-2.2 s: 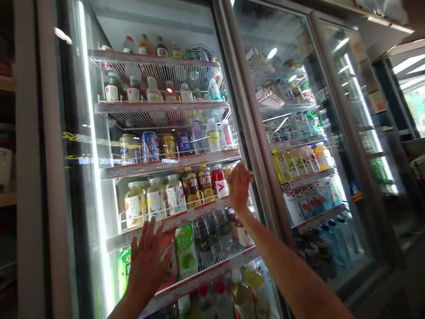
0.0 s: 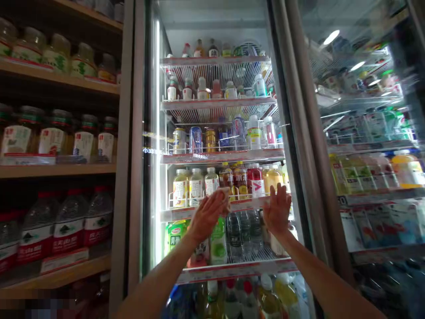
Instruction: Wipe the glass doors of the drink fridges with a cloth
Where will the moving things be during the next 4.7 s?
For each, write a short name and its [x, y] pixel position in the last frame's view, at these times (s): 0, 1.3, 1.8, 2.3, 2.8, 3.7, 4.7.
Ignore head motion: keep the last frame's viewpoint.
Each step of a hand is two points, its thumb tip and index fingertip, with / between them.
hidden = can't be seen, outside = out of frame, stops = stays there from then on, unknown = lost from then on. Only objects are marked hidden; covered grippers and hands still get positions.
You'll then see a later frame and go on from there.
small beige cloth: [222, 199] [191, 205] [228, 200] [250, 221] [294, 228] [213, 215] [241, 264]
left hand: [206, 206]/[215, 194] [197, 220]/[204, 207] [211, 232]/[200, 209] [209, 240]/[201, 220] [211, 262]/[209, 243] [172, 307]/[182, 280] [198, 292]/[204, 267]
right hand: [264, 200]/[272, 186] [261, 227]/[256, 210] [233, 214]/[229, 201] [256, 229]/[249, 217] [287, 247]/[290, 230] [214, 252]/[207, 234] [243, 273]/[234, 254]

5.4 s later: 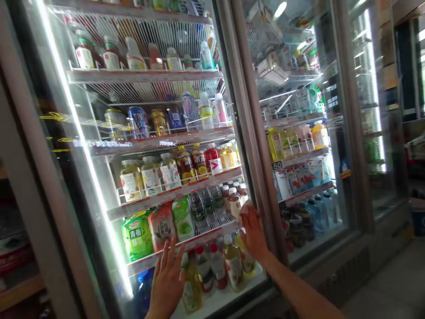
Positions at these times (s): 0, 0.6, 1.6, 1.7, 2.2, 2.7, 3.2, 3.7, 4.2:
small beige cloth: [247, 214] [235, 189] [228, 193] [206, 206] [215, 195] [183, 193] [155, 218] [133, 237] [142, 237]
left hand: [178, 265]/[183, 246] [173, 262]/[175, 241] [168, 261]/[167, 238] [178, 255]/[175, 234] [227, 203]/[227, 191] [195, 205]/[196, 193] [166, 228]/[166, 216] [151, 244]/[147, 231] [153, 250]/[154, 237]
right hand: [242, 224]/[241, 208] [227, 209]/[226, 195] [217, 212]/[215, 196] [208, 219]/[204, 203] [238, 213]/[233, 198] [233, 212]/[235, 197] [231, 214]/[235, 198] [227, 219]/[231, 203] [221, 237]/[218, 221]

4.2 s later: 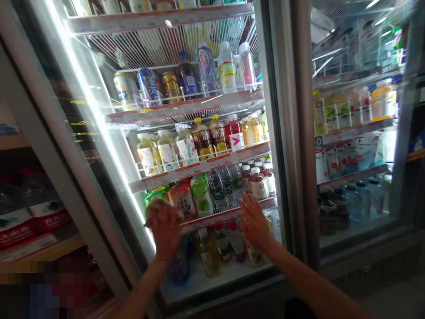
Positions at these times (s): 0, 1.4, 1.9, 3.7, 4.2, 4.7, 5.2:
small beige cloth: [161, 211] [265, 169] [272, 175] hidden [221, 166] [264, 150] [259, 136]
left hand: [173, 223]/[173, 213] [267, 194]/[276, 185] [273, 194]/[279, 186] unknown
right hand: [244, 218]/[241, 201] [287, 218]/[288, 201] [291, 215]/[293, 197] [232, 222]/[223, 204] [226, 200]/[218, 183] [248, 169]/[251, 151] [244, 165]/[248, 147]

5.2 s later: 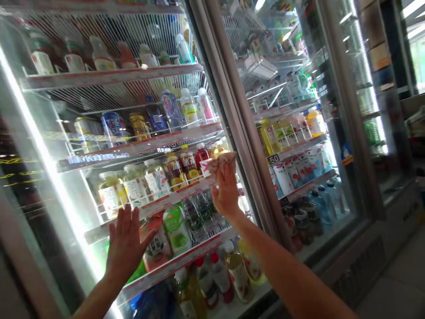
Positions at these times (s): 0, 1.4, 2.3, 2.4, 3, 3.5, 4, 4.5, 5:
small beige cloth: [221, 164] [196, 166] [61, 204] [93, 205] [217, 212] [179, 241] [81, 285] [157, 261] [212, 232]
left hand: [156, 231]/[136, 209] [212, 179]/[212, 162] [89, 199]/[69, 185] unknown
right hand: [212, 192]/[213, 175] [227, 195]/[219, 180] [224, 196]/[222, 178] [223, 196]/[222, 179] [235, 197]/[230, 182] [227, 230]/[215, 215] [194, 251]/[179, 237] [187, 276]/[167, 264] [210, 257]/[202, 241]

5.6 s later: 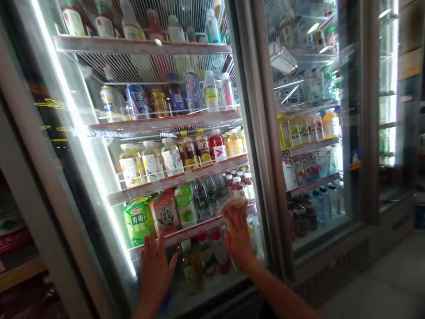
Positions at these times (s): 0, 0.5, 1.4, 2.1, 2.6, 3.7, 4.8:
small beige cloth: [234, 208] [226, 225] [242, 194] [165, 214] [122, 267] [228, 207] [221, 187]
left hand: [173, 250]/[161, 233] [176, 251]/[163, 233] [159, 259]/[151, 239] [134, 281]/[131, 256] [107, 297]/[100, 272] [176, 239]/[179, 218] [182, 241]/[181, 221]
right hand: [231, 230]/[229, 213] [231, 241]/[223, 225] [237, 215]/[236, 199] [168, 248]/[158, 230] [126, 278]/[111, 270] [228, 217]/[218, 205] [224, 202]/[217, 190]

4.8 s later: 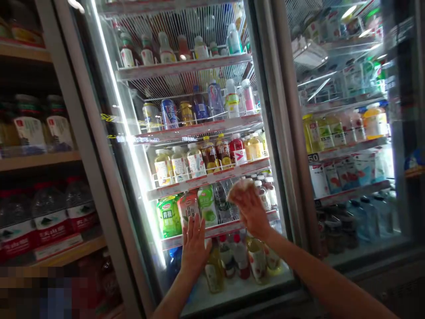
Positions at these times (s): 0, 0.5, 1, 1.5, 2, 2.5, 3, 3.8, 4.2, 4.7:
small beige cloth: [242, 191] [235, 168] [222, 179] [235, 168] [212, 155] [171, 157] [159, 153] [237, 134] [258, 149] [251, 201]
left hand: [206, 238]/[205, 220] [197, 226]/[193, 210] [204, 215]/[199, 198] [244, 177]/[246, 162] [211, 165]/[212, 154] [179, 162]/[176, 150] [173, 156]/[166, 146] [249, 149]/[252, 136] [261, 162]/[268, 151] [250, 201]/[261, 194]
right hand: [245, 205]/[238, 193] [229, 193]/[222, 181] [228, 191]/[221, 179] [256, 190]/[252, 175] [251, 193]/[253, 176] [246, 187]/[247, 171] [248, 174]/[253, 157] [277, 172]/[281, 154] [280, 181]/[283, 164] [272, 196]/[271, 180]

